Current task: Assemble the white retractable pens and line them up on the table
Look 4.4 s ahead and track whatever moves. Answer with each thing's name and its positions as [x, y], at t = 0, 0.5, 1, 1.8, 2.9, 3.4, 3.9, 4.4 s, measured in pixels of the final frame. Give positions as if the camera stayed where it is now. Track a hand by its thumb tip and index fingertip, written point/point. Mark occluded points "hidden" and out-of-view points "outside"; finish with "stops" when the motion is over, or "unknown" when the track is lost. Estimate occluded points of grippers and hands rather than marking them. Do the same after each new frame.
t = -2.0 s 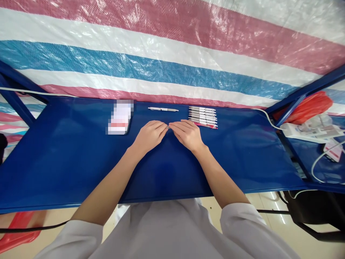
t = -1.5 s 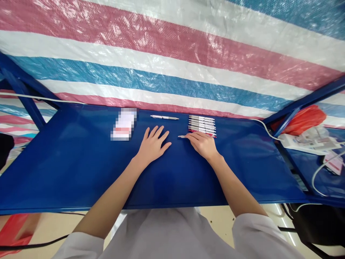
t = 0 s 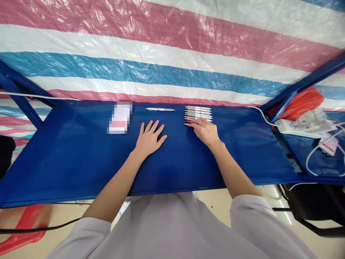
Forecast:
white pen barrel with clicker: [154, 109] [154, 109] [154, 109] [154, 109] [161, 111] [157, 117] [160, 128] [163, 131]
pen tip section with gray grip: [168, 109] [168, 109] [168, 109] [168, 109] [171, 110] [169, 110] [170, 115] [171, 118]
right hand: [195, 126]/[189, 126] [194, 126]/[188, 126] [186, 126]/[181, 125] [165, 132]/[162, 125] [166, 131]/[163, 125] [166, 129]/[164, 123] [171, 112]/[172, 111] [172, 113]/[174, 113]

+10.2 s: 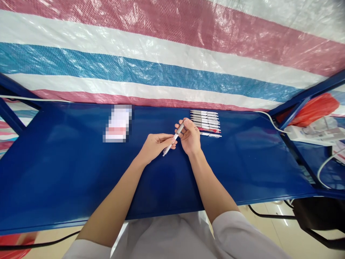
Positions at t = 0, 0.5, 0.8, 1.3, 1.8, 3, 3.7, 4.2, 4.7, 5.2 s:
white pen barrel with clicker: [169, 146] [169, 139] [169, 144] [170, 139] [169, 144] [167, 136] [170, 140] [169, 141] [167, 142] [166, 143]
pen tip section with gray grip: [180, 129] [180, 127] [179, 126] [179, 126] [179, 127] [178, 125] [182, 124] [184, 120] [186, 109] [190, 106]
left hand: [176, 139]/[176, 137] [176, 139]/[175, 134] [175, 139]/[177, 139] [175, 138]/[174, 135] [176, 139]/[177, 141] [173, 136]/[172, 132] [174, 138]/[176, 133] [175, 139]/[175, 136] [173, 138]/[173, 134] [172, 136]/[171, 132]
right hand: [184, 121]/[184, 120] [181, 122]/[184, 119] [181, 122]/[182, 118] [180, 122]/[181, 119] [182, 122]/[182, 118] [180, 121]/[182, 118] [186, 120]/[186, 114] [189, 115]/[188, 109] [191, 103]/[189, 97] [198, 98]/[195, 91]

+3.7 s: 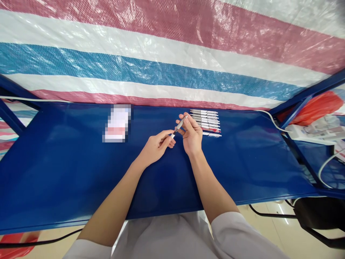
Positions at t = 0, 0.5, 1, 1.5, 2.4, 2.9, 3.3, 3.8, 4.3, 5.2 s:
white pen barrel with clicker: [169, 140] [168, 140] [166, 142] [165, 143] [168, 140] [167, 140] [167, 142] [160, 131] [160, 133] [163, 135]
pen tip section with gray grip: [181, 124] [183, 119] [184, 108] [188, 105] hidden hidden hidden [200, 136] stops
black ink refill: [174, 133] [174, 132] [173, 127] [170, 130] [171, 128] [171, 127] [171, 130] [168, 124] [169, 126] [173, 127]
left hand: [173, 138]/[175, 133] [174, 138]/[174, 135] [172, 137]/[172, 133] [171, 136]/[170, 132] [174, 133]/[171, 128] [174, 133]/[171, 128] [173, 135]/[171, 130] [168, 129]/[168, 124] [166, 131]/[169, 127] [170, 136]/[170, 130]
right hand: [185, 119]/[185, 113] [188, 114]/[187, 108] [189, 102]/[188, 96] [196, 97]/[194, 90] [192, 136]/[187, 135] [194, 134]/[187, 135] [193, 135]/[185, 134] [181, 118]/[179, 114] [176, 121]/[175, 120] [177, 123]/[177, 119]

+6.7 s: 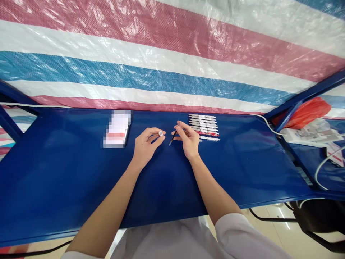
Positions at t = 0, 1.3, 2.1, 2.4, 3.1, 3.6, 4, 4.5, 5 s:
white pen barrel with clicker: [160, 134] [157, 135] [158, 135] [157, 135] [157, 136] [160, 141] [164, 145] stops
black ink refill: [174, 136] [173, 133] [176, 133] [176, 132] [175, 133] [178, 126] [176, 120] [170, 130] [168, 132]
left hand: [165, 137]/[162, 133] [159, 131]/[158, 125] [161, 133]/[159, 125] [159, 131]/[156, 125] [160, 133]/[158, 125] [164, 136]/[165, 131] [167, 140]/[171, 138] [169, 142]/[171, 137] [169, 141]/[168, 134]
right hand: [178, 128]/[177, 122] [178, 127]/[175, 123] [179, 131]/[175, 126] [184, 126]/[182, 121] [180, 127]/[178, 123] [186, 119]/[185, 113] [182, 113]/[180, 107] [172, 124]/[171, 120] [168, 126]/[169, 122]

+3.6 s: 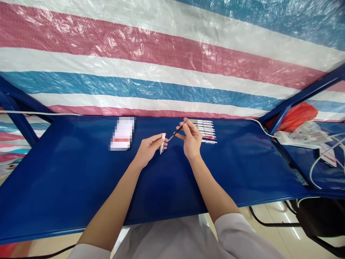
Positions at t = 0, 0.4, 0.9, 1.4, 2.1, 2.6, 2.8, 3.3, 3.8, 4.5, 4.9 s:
pen tip section with gray grip: [197, 143] [197, 143] [197, 143] [197, 143] [197, 143] [197, 143] [196, 147] [196, 149] [193, 150] [183, 138] [183, 134]
black ink refill: [178, 129] [175, 125] [171, 133] [169, 135] [168, 134] [169, 134] [169, 134] [170, 135] [169, 136] [165, 132] [166, 132]
left hand: [165, 139]/[167, 135] [168, 143]/[172, 140] [170, 144]/[171, 140] [170, 143]/[169, 138] [169, 142]/[169, 137] [170, 142]/[169, 138] [171, 143]/[169, 138] [171, 143]/[170, 139] [171, 143]/[170, 138] [167, 140]/[165, 135] [167, 139]/[166, 136]
right hand: [185, 124]/[184, 119] [181, 119]/[180, 114] [172, 128]/[171, 125] [169, 130]/[170, 126] [178, 128]/[176, 126] [192, 142]/[188, 139] [194, 142]/[189, 140] [193, 144]/[188, 143] [188, 144]/[182, 141] [178, 134]/[179, 129] [178, 133]/[180, 129]

